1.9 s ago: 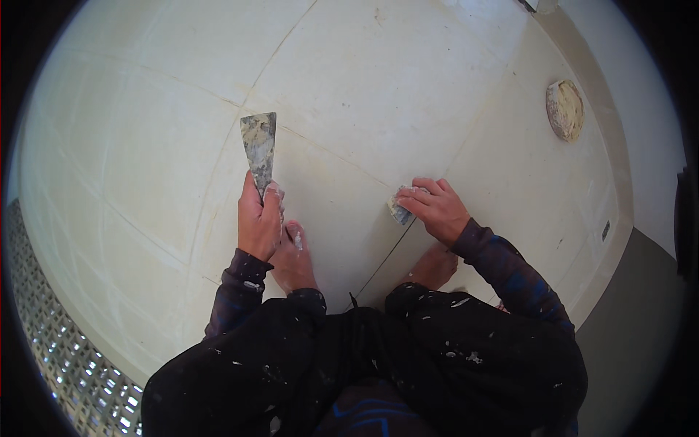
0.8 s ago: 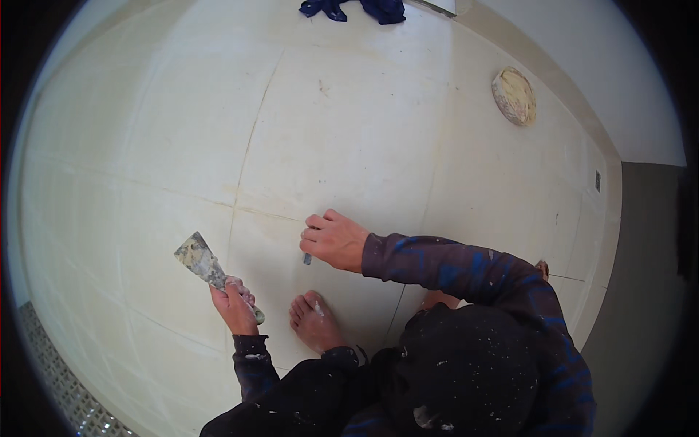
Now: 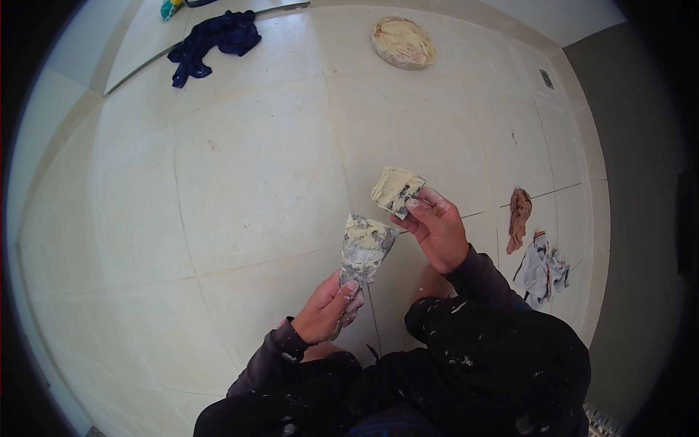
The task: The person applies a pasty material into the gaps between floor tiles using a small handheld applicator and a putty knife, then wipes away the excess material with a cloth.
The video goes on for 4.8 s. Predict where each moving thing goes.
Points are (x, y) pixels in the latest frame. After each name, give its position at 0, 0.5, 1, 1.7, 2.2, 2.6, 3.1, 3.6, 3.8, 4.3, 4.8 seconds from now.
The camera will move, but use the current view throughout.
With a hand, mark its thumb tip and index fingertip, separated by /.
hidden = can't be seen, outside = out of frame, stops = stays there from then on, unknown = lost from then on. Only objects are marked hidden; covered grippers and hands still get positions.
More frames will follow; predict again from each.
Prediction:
metal putty knife with handle: (359, 265) (369, 243) (363, 242) (366, 224) (413, 234) (408, 235) (399, 221) (397, 219) (396, 222) (378, 233) (351, 222)
small rectangular grout applicator: (398, 192) (401, 189) (394, 193) (433, 236) (442, 221) (444, 225) (454, 217) (432, 196) (425, 202) (422, 237) (499, 205)
left hand: (353, 283)/(368, 281) (366, 262)/(380, 261) (361, 256)/(379, 255) (369, 240)/(378, 234) (391, 251)/(409, 218) (380, 247)/(404, 223) (379, 240)/(390, 208) (391, 244)/(384, 213) (391, 246)/(384, 216) (372, 257)/(365, 228) (350, 246)/(338, 220)
right hand: (412, 202)/(400, 188) (410, 205)/(405, 196) (397, 214)/(391, 201) (445, 242)/(436, 229) (452, 225)/(434, 211) (453, 226)/(435, 215) (466, 222)/(452, 208) (440, 206)/(440, 188) (431, 211)/(429, 194) (434, 241)/(422, 230) (500, 212)/(504, 200)

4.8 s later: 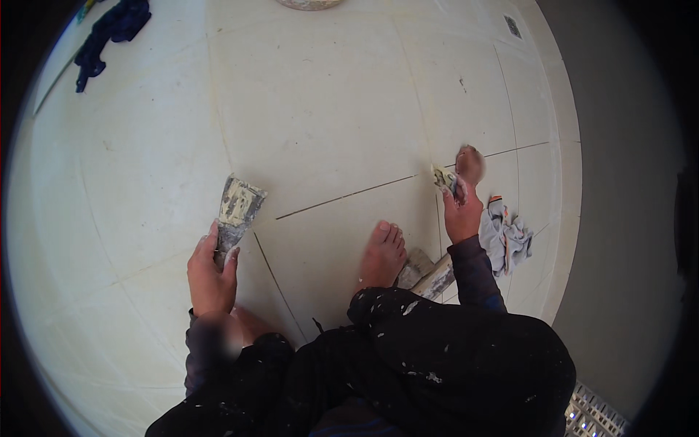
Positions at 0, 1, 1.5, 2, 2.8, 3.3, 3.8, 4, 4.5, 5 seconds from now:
small rectangular grout applicator: (446, 181) (430, 181) (355, 212) (340, 222) (334, 219) (294, 237) (314, 214) (287, 251) (284, 244) (298, 233)
right hand: (447, 190)/(453, 175) (429, 186)/(436, 170) (360, 221)/(356, 200) (342, 231)/(339, 214) (337, 228)/(331, 210) (301, 247)/(293, 232) (318, 229)/(314, 212) (298, 263)/(287, 247) (298, 257)/(286, 249) (312, 242)/(300, 233)

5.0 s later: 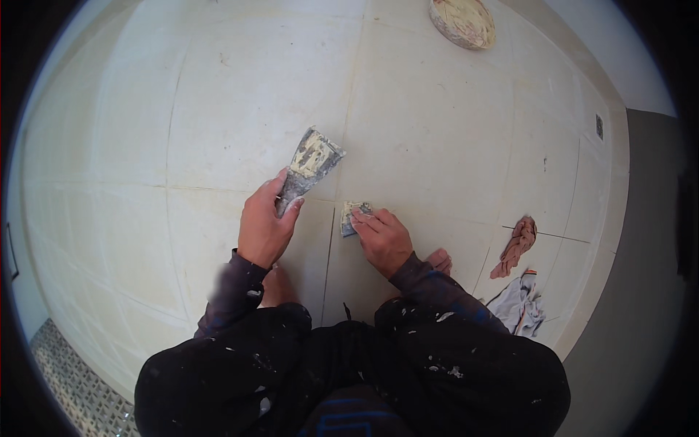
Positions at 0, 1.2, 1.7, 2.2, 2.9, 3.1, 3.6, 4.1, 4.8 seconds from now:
metal putty knife with handle: (304, 174) (306, 174) (304, 175) (306, 174) (330, 167) (332, 160) (312, 136) (283, 136) (266, 145)
small rectangular grout applicator: (354, 219) (368, 218) (393, 202) (400, 205) (375, 219) (378, 224) (362, 212) (363, 210) (336, 234)
left hand: (298, 201)/(287, 170) (297, 201)/(287, 170) (297, 202)/(284, 171) (299, 201)/(286, 170) (327, 203)/(312, 161) (327, 193)/(314, 153) (312, 162)/(296, 136) (291, 161)/(270, 141) (277, 164)/(258, 147)
right hand: (363, 233)/(357, 220) (381, 225)/(372, 211) (396, 206)/(397, 191) (403, 208)/(401, 192) (377, 224)/(376, 207) (380, 228)/(380, 211) (372, 226)/(368, 206) (369, 226)/(364, 208) (345, 244)/(343, 225)

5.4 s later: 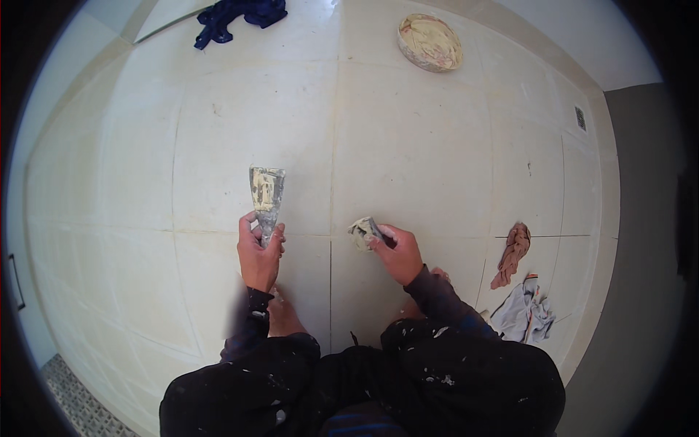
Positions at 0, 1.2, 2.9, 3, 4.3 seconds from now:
metal putty knife with handle: (266, 208) (325, 189) (228, 359) (234, 371) (269, 406)
small rectangular grout applicator: (368, 233) (405, 190) (241, 208) (230, 220) (203, 340)
round bowl of grout paste: (429, 43) (377, 200) (344, 264) stops
left hand: (279, 224)/(260, 214) (337, 213)/(319, 197) (247, 361)/(234, 360) (252, 372)/(241, 372) (276, 407)/(272, 406)
right hand: (371, 239)/(368, 235) (412, 197)/(410, 179) (252, 211)/(238, 198) (236, 220)/(222, 208) (207, 343)/(199, 338)

